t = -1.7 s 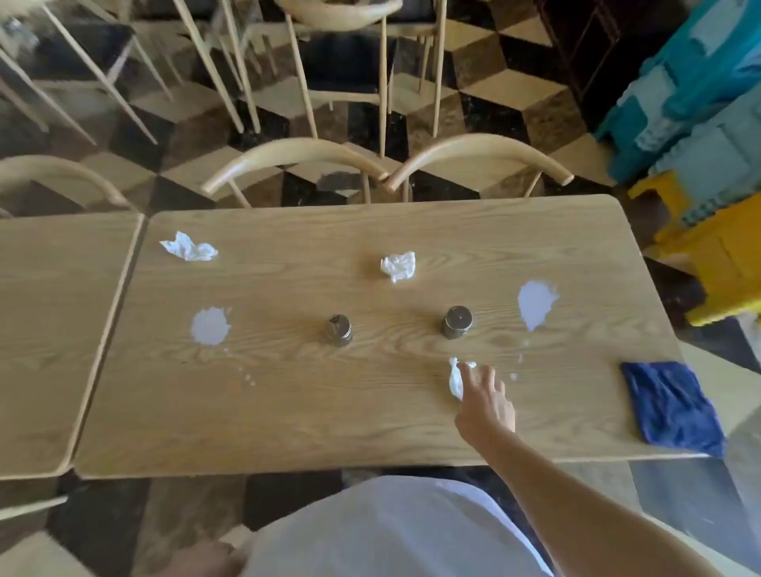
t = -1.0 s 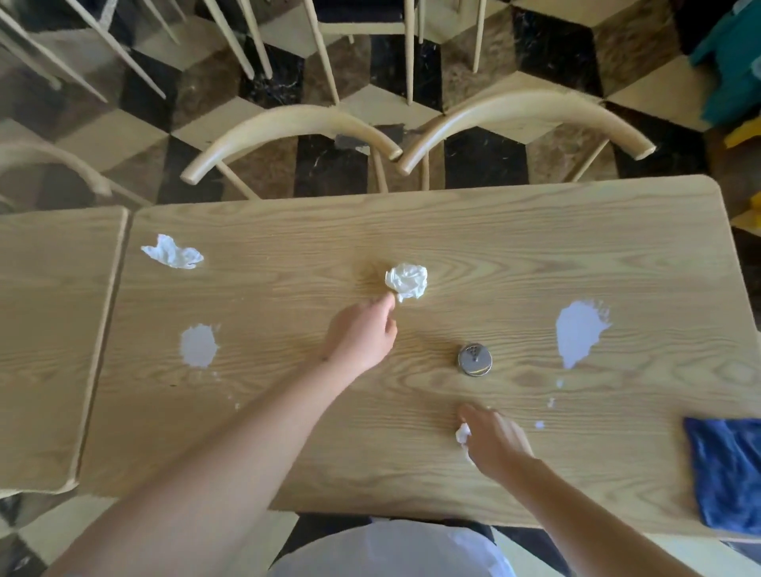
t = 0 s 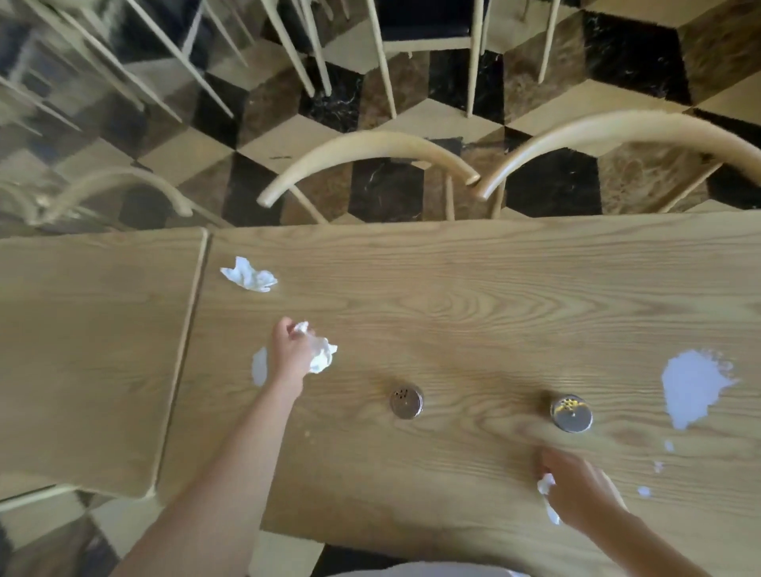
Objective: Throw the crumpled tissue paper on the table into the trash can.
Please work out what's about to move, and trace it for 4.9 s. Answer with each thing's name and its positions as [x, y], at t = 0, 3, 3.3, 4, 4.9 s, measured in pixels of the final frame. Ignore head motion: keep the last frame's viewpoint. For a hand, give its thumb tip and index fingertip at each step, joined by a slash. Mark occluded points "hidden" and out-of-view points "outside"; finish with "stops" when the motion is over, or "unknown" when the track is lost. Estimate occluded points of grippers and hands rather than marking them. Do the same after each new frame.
balled-up white tissue: [319, 351] hidden outside outside outside

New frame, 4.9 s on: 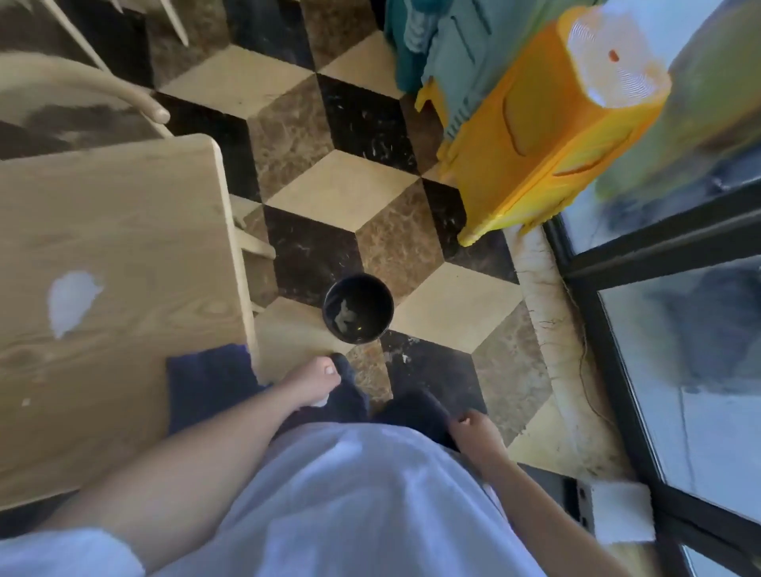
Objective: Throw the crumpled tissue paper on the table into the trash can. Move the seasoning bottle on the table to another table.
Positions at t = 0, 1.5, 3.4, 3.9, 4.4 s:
balled-up white tissue: [320, 401] [356, 300] hidden hidden hidden
left hand: [335, 375]/[334, 382] [368, 306]/[341, 298] outside unknown
right hand: [456, 426]/[452, 435] [370, 315]/[382, 282] [309, 517]/[315, 522] [177, 519]/[177, 534] [51, 472]/[28, 486]

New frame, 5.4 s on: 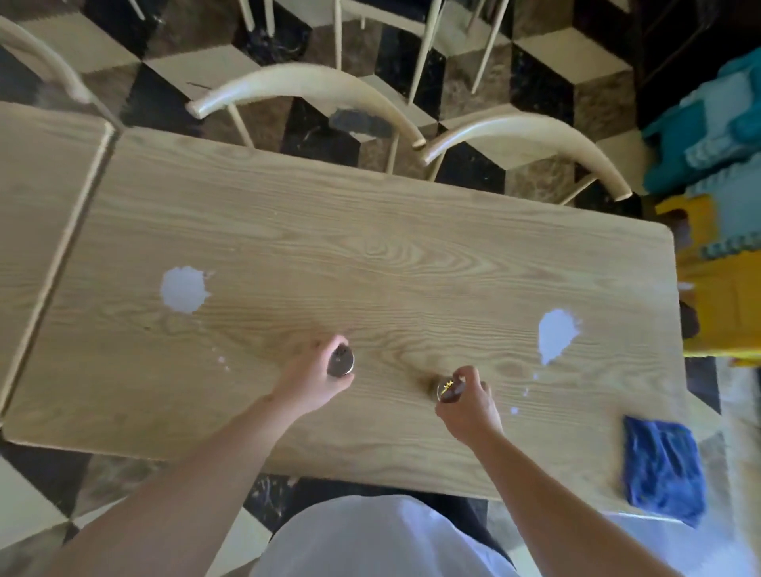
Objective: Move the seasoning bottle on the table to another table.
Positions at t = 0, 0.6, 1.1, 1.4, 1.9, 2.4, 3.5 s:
metal seasoning shaker: [339, 360] [302, 522] outside outside outside outside outside
metal seasoning shaker: [447, 389] [470, 439] [444, 425] [366, 429] [118, 531] outside outside
left hand: [351, 377]/[346, 355] [307, 552]/[304, 510] outside/[242, 576] outside outside outside outside
right hand: [446, 406]/[451, 378] [465, 463]/[468, 431] [433, 449]/[445, 422] [349, 452]/[363, 427] [96, 572]/[103, 534] outside outside

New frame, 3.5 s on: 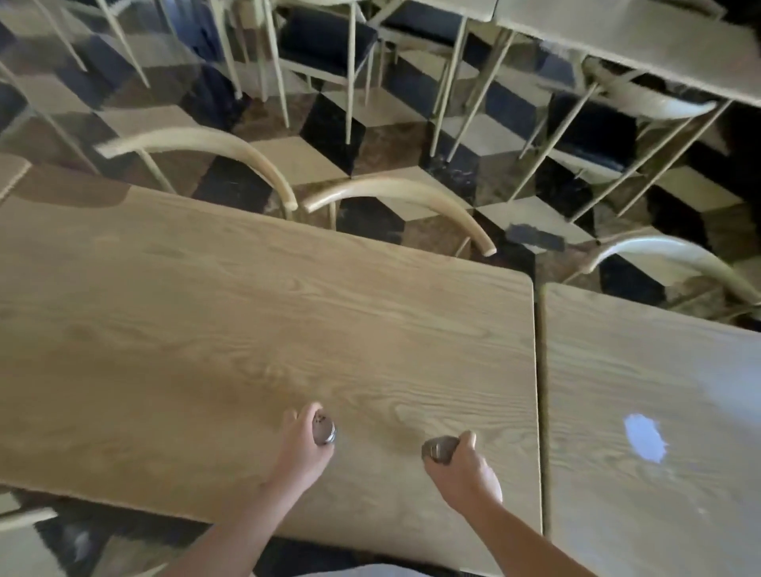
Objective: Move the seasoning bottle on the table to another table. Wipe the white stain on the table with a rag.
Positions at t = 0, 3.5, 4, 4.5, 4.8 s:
right hand: [429, 450]/[457, 454] outside outside outside outside

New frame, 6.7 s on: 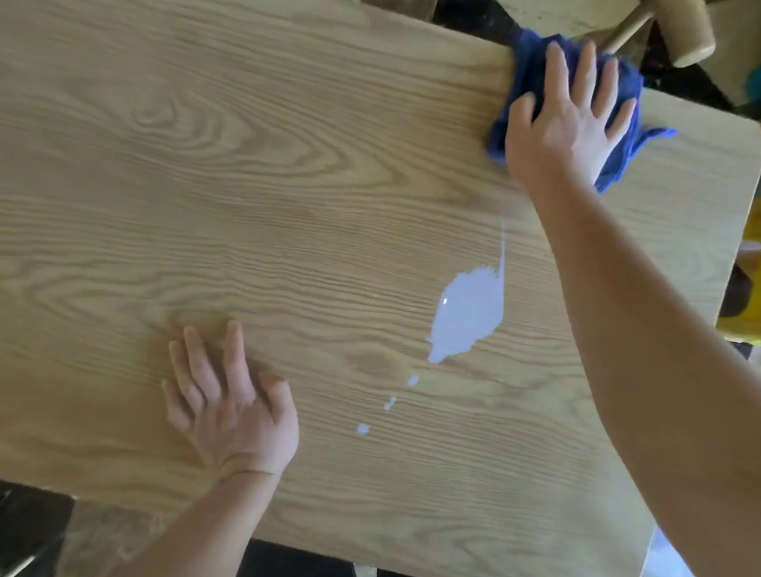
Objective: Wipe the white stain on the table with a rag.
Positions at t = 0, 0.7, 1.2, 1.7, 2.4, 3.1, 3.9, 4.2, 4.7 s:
blue rag: [568, 109] [542, 454] [533, 150] [531, 450] [501, 132] [508, 467] [449, 262] [476, 509] [445, 148]
right hand: [534, 101]/[558, 52] [501, 458]/[518, 404] [496, 152]/[515, 97] [500, 472]/[508, 419] [461, 135]/[479, 84] [474, 485]/[477, 431] [414, 289]/[416, 232] [447, 540]/[442, 477] [404, 164]/[415, 111]

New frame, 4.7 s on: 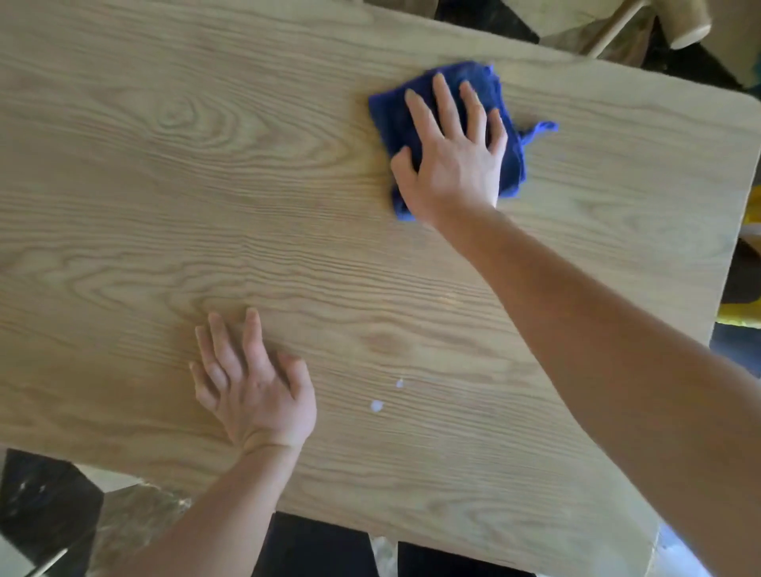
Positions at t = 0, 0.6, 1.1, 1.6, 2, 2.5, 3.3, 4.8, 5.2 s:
blue rag: [447, 137] [486, 272] [373, 135] [554, 487] [434, 400] [420, 273] [265, 270] [70, 317] [76, 321]
left hand: [283, 361]/[247, 316] [283, 361]/[245, 317] [284, 360]/[245, 315] [281, 360]/[250, 316] [280, 358]/[249, 314] [282, 358]/[251, 316] [250, 381]/[213, 338] outside outside
right hand: [408, 153]/[417, 103] [454, 306]/[448, 253] [332, 164]/[338, 113] [516, 476]/[558, 438] [393, 408]/[406, 357] [379, 289]/[395, 240] [217, 294]/[238, 240] [2, 303]/[75, 268] [41, 306]/[84, 269]

